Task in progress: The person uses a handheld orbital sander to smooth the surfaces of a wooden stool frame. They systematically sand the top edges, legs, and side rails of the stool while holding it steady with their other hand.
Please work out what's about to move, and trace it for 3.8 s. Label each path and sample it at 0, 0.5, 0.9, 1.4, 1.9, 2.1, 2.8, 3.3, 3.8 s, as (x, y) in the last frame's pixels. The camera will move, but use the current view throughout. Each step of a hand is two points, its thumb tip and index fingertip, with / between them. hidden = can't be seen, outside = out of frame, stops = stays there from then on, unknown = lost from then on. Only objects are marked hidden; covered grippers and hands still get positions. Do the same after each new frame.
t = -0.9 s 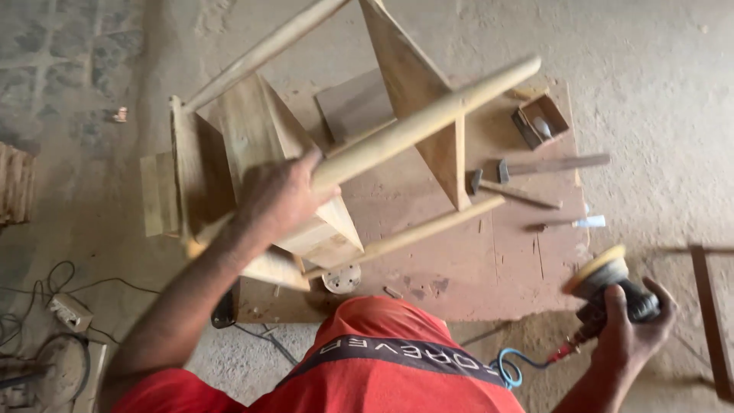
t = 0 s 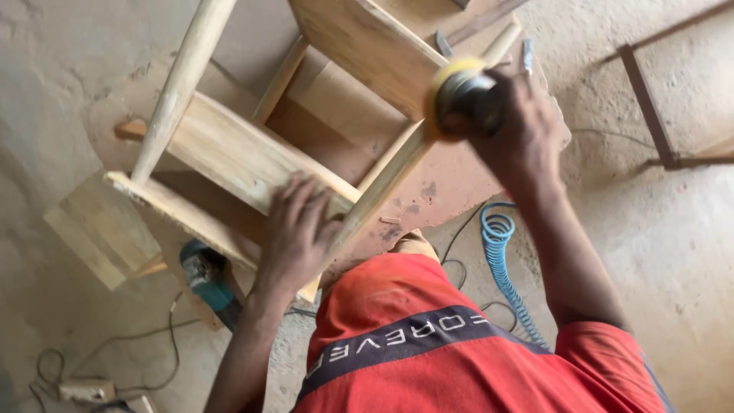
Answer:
wooden stool frame: (304, 132) (314, 135) (321, 118) (334, 115) (332, 116) (323, 124) (303, 138) (301, 110) (298, 84)
orbital sander with yellow pad: (468, 101) (471, 122) (534, 36) (536, 35) (507, 45) (445, 116) (490, 35) (426, 110) (448, 80)
left hand: (343, 229)/(328, 191) (319, 219)/(310, 202) (314, 212)/(303, 197) (317, 209)/(307, 193) (314, 203)/(303, 192) (293, 200)/(280, 193) (245, 218)/(219, 215) (224, 214)/(189, 208) (215, 186)/(171, 195)
right hand: (448, 123)/(490, 72) (454, 143)/(486, 106) (508, 61)/(560, 12) (508, 66)/(561, 20) (493, 70)/(534, 18) (442, 138)/(461, 88) (476, 48)/outside (432, 131)/(416, 91) (451, 101)/(438, 56)

